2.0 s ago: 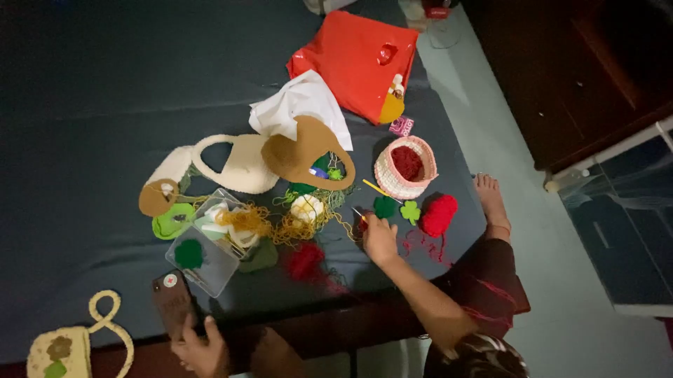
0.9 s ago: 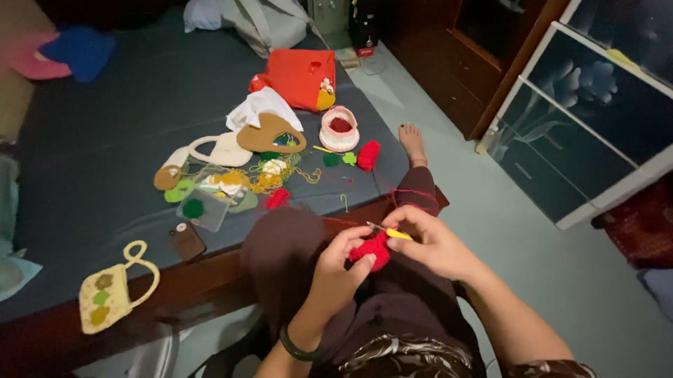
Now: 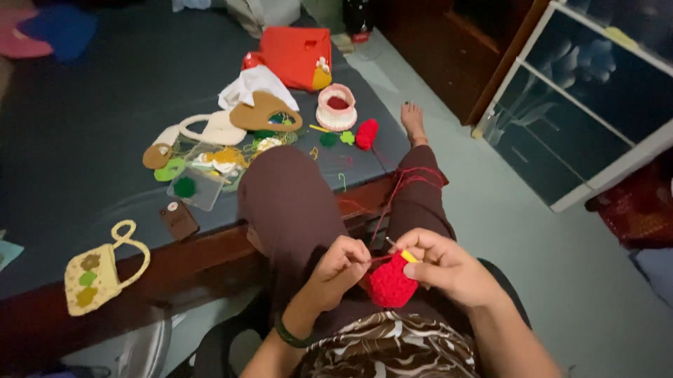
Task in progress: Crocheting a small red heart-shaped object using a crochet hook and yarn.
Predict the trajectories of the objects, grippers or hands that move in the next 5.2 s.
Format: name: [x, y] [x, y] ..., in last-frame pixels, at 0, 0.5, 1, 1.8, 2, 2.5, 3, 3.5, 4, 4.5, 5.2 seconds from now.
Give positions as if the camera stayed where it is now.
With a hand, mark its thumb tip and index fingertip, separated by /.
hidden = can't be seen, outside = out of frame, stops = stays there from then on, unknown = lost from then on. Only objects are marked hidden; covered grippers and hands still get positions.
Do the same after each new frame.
red crocheted piece: [391, 283] [374, 265] [366, 263] [365, 250] [363, 255] [359, 262] [358, 254] [347, 249] [346, 252] [357, 249] [351, 250]
yellow-handled crochet hook: [406, 254] [389, 245] [384, 242] [388, 240] [387, 243] [383, 245] [384, 245] [375, 247] [367, 249] [369, 251] [370, 241]
left hand: [360, 264]/[364, 264] [378, 263]/[382, 234] [376, 264]/[376, 230] [368, 257]/[367, 216] [364, 258]/[366, 221] [356, 259]/[371, 227] [360, 259]/[367, 225] [355, 258]/[359, 223] [353, 259]/[362, 229] [354, 258]/[366, 233] [362, 253]/[353, 221]
right hand: [403, 267]/[394, 257] [397, 253]/[382, 242] [390, 245]/[380, 233] [395, 245]/[381, 226] [393, 247]/[379, 229] [390, 249]/[375, 233] [390, 250]/[376, 233] [388, 255]/[371, 242] [392, 260]/[369, 250] [393, 266]/[370, 253] [385, 253]/[371, 240]

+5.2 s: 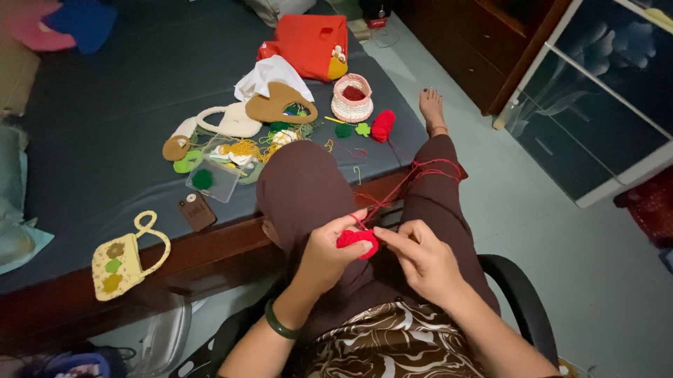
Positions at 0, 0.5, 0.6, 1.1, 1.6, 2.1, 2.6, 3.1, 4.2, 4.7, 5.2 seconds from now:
red crocheted piece: [359, 243] [363, 252] [363, 253] [368, 248] [362, 259] [353, 267] [361, 263] [355, 266] [370, 247] [363, 265] [367, 239]
yellow-handled crochet hook: [379, 234] [391, 249] [389, 250] [390, 240] [390, 244] [395, 252] [395, 250] [396, 251] [392, 241] [379, 258] [378, 240]
left hand: [369, 246]/[362, 213] [365, 258]/[372, 239] [370, 259]/[378, 238] [375, 259]/[374, 222] [358, 261]/[372, 224] [351, 263]/[378, 233] [353, 265]/[376, 237] [348, 262]/[373, 243] [376, 253]/[376, 215] [362, 270]/[370, 260] [367, 252]/[367, 246]
right hand: [393, 246]/[380, 233] [396, 251]/[377, 233] [394, 252]/[374, 236] [394, 246]/[387, 229] [395, 250]/[390, 245] [398, 253]/[390, 252] [396, 254]/[390, 254] [399, 253]/[390, 253] [401, 246]/[386, 225] [406, 261]/[380, 258] [403, 254]/[378, 235]

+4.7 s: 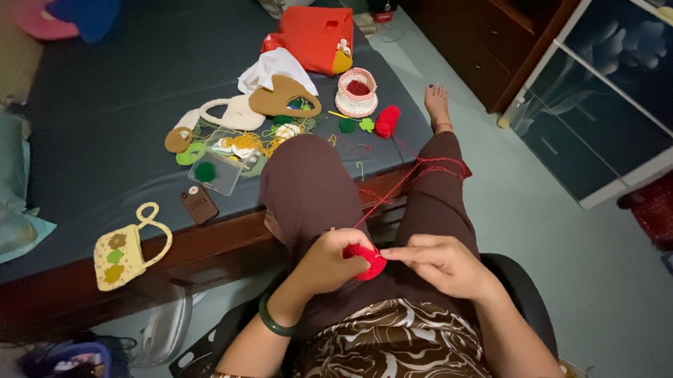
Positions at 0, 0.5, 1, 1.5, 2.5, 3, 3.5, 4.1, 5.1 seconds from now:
red crocheted piece: [367, 261] [372, 235] [359, 243] [370, 257] [370, 251] [365, 254] [362, 254] [372, 254] [374, 256]
yellow-handled crochet hook: [384, 255] [383, 237] [402, 241] [394, 252] [393, 240] [393, 244] [390, 243] [391, 248] [393, 250]
left hand: [366, 267]/[374, 257] [371, 249]/[371, 243] [368, 250]/[373, 238] [370, 264]/[376, 258] [370, 248]/[371, 215] [365, 251]/[374, 222] [363, 250]/[372, 226] [372, 255]/[379, 231] [374, 234]/[375, 235]
right hand: [411, 259]/[385, 255] [408, 252]/[384, 232] [408, 250]/[382, 237] [403, 258]/[381, 243] [397, 247]/[392, 241] [399, 248]/[393, 245] [400, 248]/[392, 246] [400, 249]/[380, 238] [401, 252]/[381, 230]

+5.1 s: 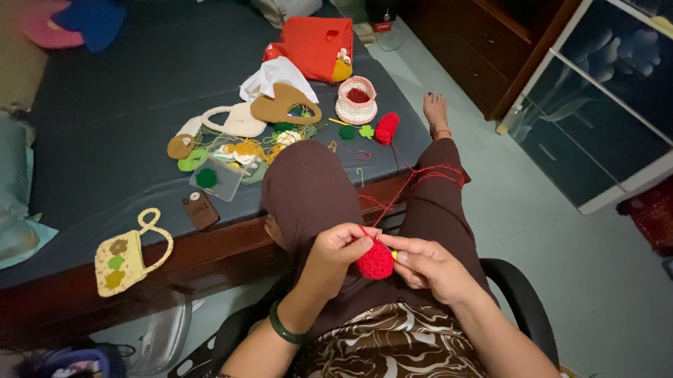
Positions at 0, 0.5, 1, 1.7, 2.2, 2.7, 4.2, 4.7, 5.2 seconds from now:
left hand: [374, 238]/[375, 239] [373, 243]/[370, 247] [378, 248]/[375, 250] [381, 259]/[379, 237] [383, 254]/[385, 221] [371, 264]/[384, 241] [376, 264]/[371, 259] [383, 262]/[386, 230] [372, 253]/[370, 214]
right hand: [401, 256]/[381, 235] [404, 262]/[382, 246] [406, 264]/[385, 250] [404, 256]/[386, 236] [401, 251]/[386, 230] [414, 262]/[386, 258] [403, 259]/[381, 243] [397, 258]/[379, 249] [397, 251]/[392, 241]

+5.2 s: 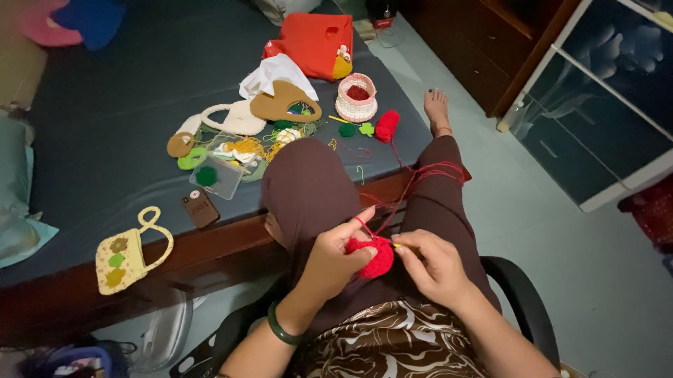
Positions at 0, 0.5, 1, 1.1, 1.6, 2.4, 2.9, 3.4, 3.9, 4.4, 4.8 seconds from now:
red crocheted piece: [372, 257] [364, 259] [368, 256] [369, 256] [372, 262] [367, 256] [362, 265] [361, 263] [360, 272] [358, 272] [365, 272]
yellow-handled crochet hook: [396, 245] [392, 247] [398, 249] [398, 250] [394, 254] [391, 240] [390, 248] [391, 246] [389, 255] [397, 259] [391, 259]
left hand: [371, 252]/[369, 212] [361, 256]/[373, 225] [375, 252]/[379, 222] [374, 253]/[379, 226] [382, 256]/[386, 228] [374, 251]/[373, 219] [367, 260]/[376, 230] [366, 258]/[376, 232] [372, 268]/[382, 242] [365, 272]/[384, 248] [373, 268]/[386, 237]
right hand: [396, 250]/[391, 240] [403, 252]/[395, 251] [403, 254]/[393, 246] [404, 253]/[391, 239] [402, 256]/[383, 245] [406, 250]/[395, 243] [411, 255]/[397, 251] [410, 254]/[395, 249] [408, 259]/[395, 256] [405, 262]/[390, 254] [397, 262]/[377, 251]

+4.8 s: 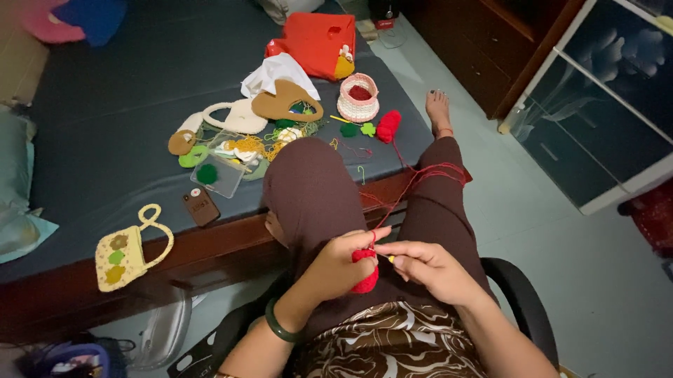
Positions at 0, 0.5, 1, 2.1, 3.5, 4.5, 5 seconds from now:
red crocheted piece: [365, 271] [369, 255] [364, 264] [354, 277] [363, 266] [373, 247] [371, 250]
yellow-handled crochet hook: [391, 258] [388, 245] [387, 243] [393, 259] [388, 240] [388, 252] [400, 243]
left hand: [373, 267]/[386, 236] [376, 244]/[373, 208] [373, 251]/[375, 213] [361, 267]/[384, 235] [368, 248]/[367, 255] [367, 252]/[388, 219] [372, 253]/[375, 212]
right hand: [397, 261]/[377, 250] [393, 247]/[385, 231] [399, 252]/[389, 243] [400, 261]/[386, 254] [403, 250]/[391, 240] [396, 257]/[379, 240] [407, 249]/[392, 233]

